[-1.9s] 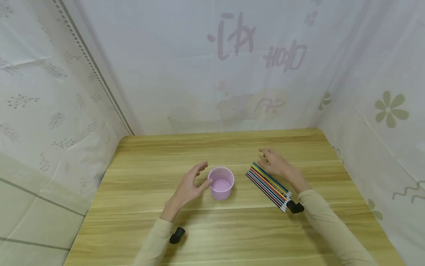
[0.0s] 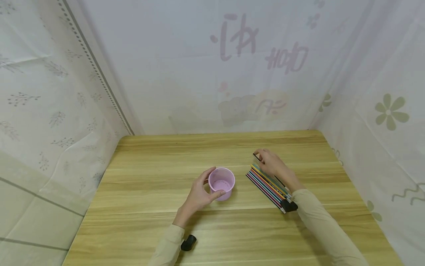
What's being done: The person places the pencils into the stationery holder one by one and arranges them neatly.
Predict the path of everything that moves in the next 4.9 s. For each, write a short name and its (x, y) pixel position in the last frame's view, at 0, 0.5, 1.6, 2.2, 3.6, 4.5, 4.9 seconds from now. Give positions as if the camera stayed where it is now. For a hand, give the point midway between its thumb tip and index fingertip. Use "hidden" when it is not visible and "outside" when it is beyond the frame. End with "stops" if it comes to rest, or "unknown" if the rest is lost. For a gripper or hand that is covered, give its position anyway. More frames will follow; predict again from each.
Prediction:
black striped pencil: (271, 173) (259, 162) (232, 146) (224, 166) (217, 172) stops
right hand: (253, 159) (244, 147) (229, 129) (219, 149) (237, 150) (256, 157) (258, 163)

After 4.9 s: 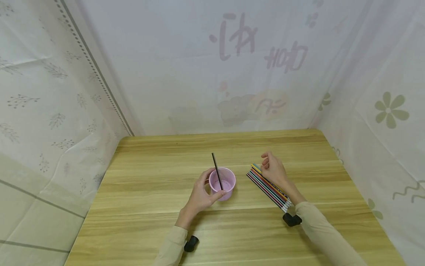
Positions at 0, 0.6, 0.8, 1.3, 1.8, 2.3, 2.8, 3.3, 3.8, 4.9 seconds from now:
teal striped pencil: (270, 177) (270, 177) (272, 178) (273, 177) (271, 162) (260, 149) (246, 142) (230, 148) (224, 164) (220, 171)
right hand: (259, 163) (261, 168) (260, 169) (259, 166) (258, 148) (251, 134) (243, 127) (228, 135) (219, 150) (227, 155)

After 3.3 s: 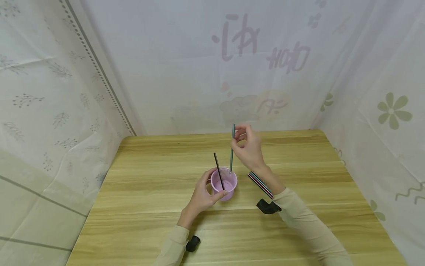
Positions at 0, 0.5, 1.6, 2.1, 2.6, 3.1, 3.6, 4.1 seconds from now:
teal striped pencil: (232, 149) (226, 164) (221, 171) stops
right hand: (230, 135) (221, 150) (229, 155) (247, 153) (256, 160) (258, 167) (258, 169) (253, 164)

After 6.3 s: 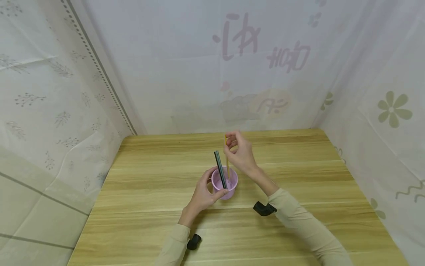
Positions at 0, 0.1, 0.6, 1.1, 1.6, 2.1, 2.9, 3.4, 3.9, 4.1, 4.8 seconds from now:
yellow pencil: (227, 159) (227, 162) (226, 169) stops
black pencil with white lettering: (273, 182) (273, 182) (273, 182) (273, 182) (273, 182) (273, 182) (273, 182) (273, 182) (273, 180) (273, 180) (260, 164)
right hand: (221, 142) (220, 145) (220, 155) (229, 151) (242, 148) (249, 151) (258, 168) (258, 170) (257, 169) (256, 168) (246, 150)

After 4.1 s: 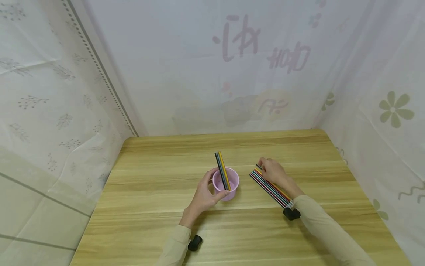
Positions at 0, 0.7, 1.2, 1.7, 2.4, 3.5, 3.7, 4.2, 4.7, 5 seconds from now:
black pencil with white lettering: (274, 182) (261, 165) (252, 155) (239, 147) (227, 154) (227, 169) stops
right hand: (258, 169) (247, 151) (241, 138) (233, 127) (222, 136) (225, 154) (231, 152) (246, 152) (254, 161) (258, 167)

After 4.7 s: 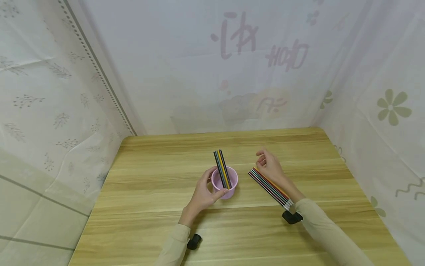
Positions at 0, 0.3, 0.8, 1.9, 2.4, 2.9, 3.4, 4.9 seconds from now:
orange-yellow pencil: (272, 183) (272, 183) (272, 183) (266, 171) (254, 163) (243, 154) (236, 147) (227, 168)
right hand: (253, 160) (257, 165) (257, 170) (249, 157) (239, 147) (232, 136) (228, 128) (220, 154)

